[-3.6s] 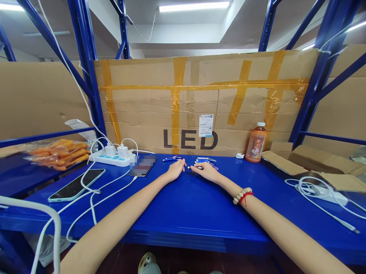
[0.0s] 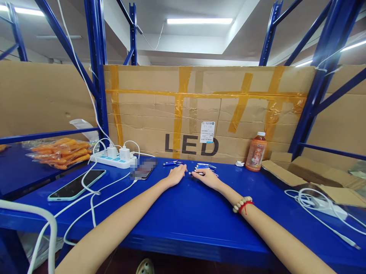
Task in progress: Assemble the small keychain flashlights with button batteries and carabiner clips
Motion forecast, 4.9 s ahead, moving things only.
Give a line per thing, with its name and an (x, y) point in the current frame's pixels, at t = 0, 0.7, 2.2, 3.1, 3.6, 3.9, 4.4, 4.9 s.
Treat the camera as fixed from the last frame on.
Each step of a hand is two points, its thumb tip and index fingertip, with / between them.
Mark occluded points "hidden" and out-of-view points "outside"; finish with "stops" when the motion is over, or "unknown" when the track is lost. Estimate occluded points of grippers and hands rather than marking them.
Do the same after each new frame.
right hand: (191, 172)/(191, 178) (192, 172)/(191, 178) (201, 176)/(200, 174) (195, 172)/(194, 165) (199, 169)/(192, 165) (194, 171)/(191, 168) (194, 170)/(194, 172) (194, 174)/(192, 173)

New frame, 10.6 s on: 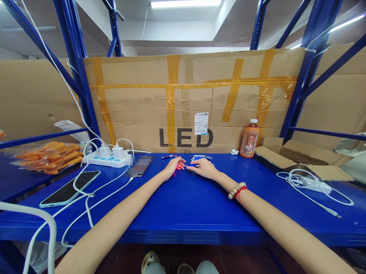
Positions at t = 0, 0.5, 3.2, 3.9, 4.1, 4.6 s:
left hand: (185, 158)/(186, 159) (185, 158)/(186, 159) (185, 160)/(184, 159) (171, 161)/(169, 157) stops
right hand: (187, 167)/(190, 170) (188, 165)/(188, 168) (188, 165)/(191, 168) (191, 169)/(199, 171) (192, 170)/(199, 169) (191, 168)/(193, 167)

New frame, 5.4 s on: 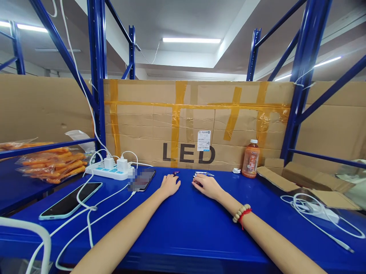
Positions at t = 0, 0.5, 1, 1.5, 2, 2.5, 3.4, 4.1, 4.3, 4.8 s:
blue keychain flashlight: (174, 175) (182, 179) (193, 175) (192, 178) (193, 181) (191, 179) (196, 182) stops
left hand: (181, 182)/(179, 177) (183, 180)/(182, 177) (186, 179)/(193, 179) (191, 179)/(190, 177) (191, 182)/(190, 179) (190, 180)/(190, 178) (187, 171)/(188, 176) (180, 168)/(188, 176) stops
right hand: (193, 182)/(194, 185) (195, 183)/(194, 184) (193, 180)/(190, 175) (197, 181)/(192, 178) (190, 183)/(194, 185) (192, 181)/(191, 180) (191, 185)/(193, 182) stops

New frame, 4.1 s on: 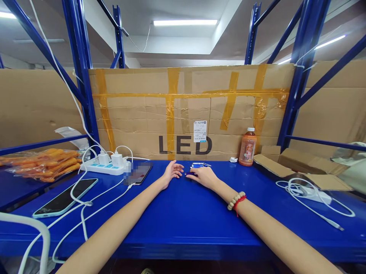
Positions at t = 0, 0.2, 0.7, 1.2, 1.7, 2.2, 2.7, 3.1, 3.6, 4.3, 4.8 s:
left hand: (175, 160)/(184, 168) (177, 158)/(183, 167) (177, 158)/(183, 167) (178, 158)/(183, 168) (179, 160)/(184, 167) (179, 159)/(183, 167) (178, 159)/(183, 167) (179, 159)/(184, 168) (181, 160)/(185, 168) (183, 163)/(186, 168) (183, 163)/(186, 168)

